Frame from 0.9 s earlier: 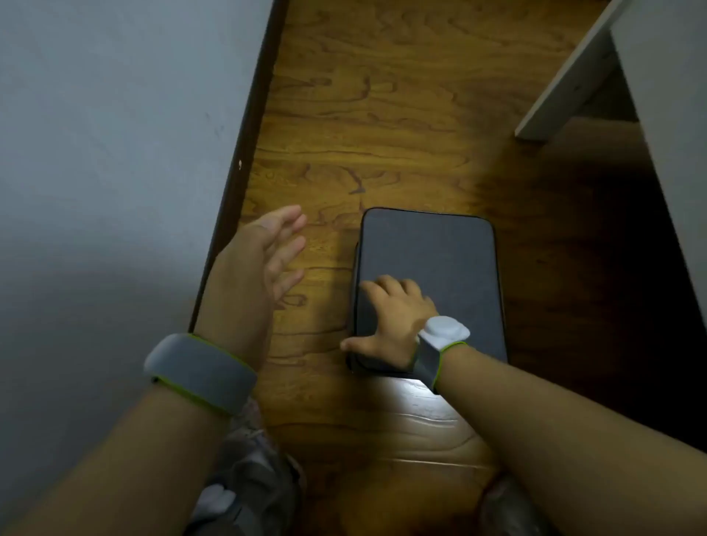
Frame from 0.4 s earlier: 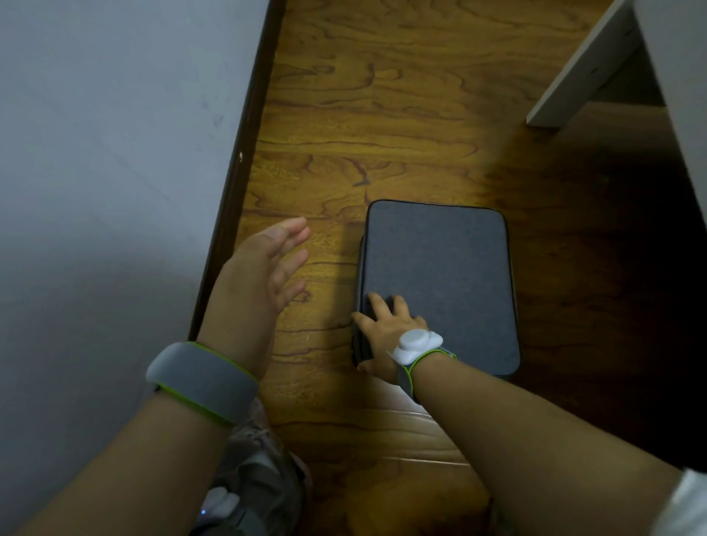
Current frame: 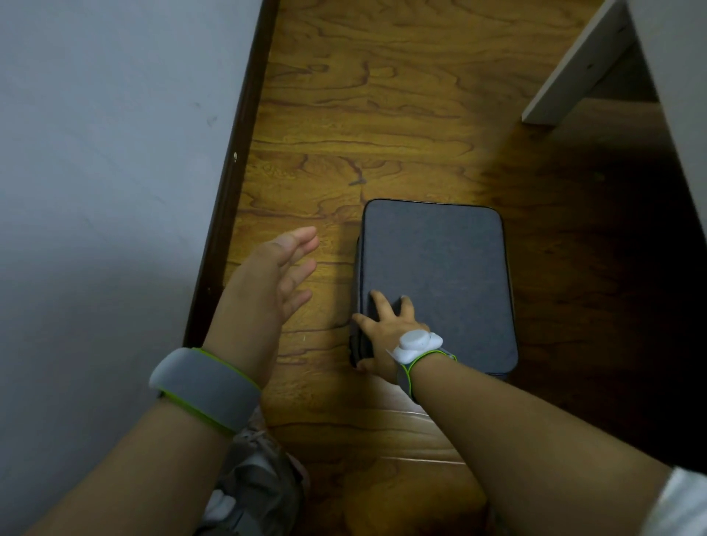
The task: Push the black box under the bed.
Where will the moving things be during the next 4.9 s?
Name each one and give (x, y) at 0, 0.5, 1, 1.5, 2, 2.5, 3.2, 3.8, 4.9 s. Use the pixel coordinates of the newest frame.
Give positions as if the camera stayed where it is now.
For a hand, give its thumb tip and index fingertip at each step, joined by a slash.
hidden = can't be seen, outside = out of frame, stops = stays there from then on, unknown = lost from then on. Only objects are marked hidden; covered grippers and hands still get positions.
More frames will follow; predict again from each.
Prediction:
black zippered box: (435, 285) (447, 287) (467, 289) (495, 291) (529, 295) (550, 299) (585, 312) (615, 323) (635, 318)
left hand: (288, 244)/(320, 228) (296, 246)/(328, 232) (316, 252)/(344, 237) (381, 257)/(406, 244) (459, 240)/(476, 233) (494, 248)/(502, 244) (528, 245)/(544, 250) (563, 247)/(578, 251) (621, 244)/(603, 242)
right hand: (361, 365)/(355, 315) (374, 369)/(369, 317) (394, 369)/(391, 316) (420, 367)/(416, 317) (449, 365)/(446, 316) (469, 367)/(466, 318) (502, 376)/(498, 327) (530, 386)/(526, 335) (591, 383)/(603, 339)

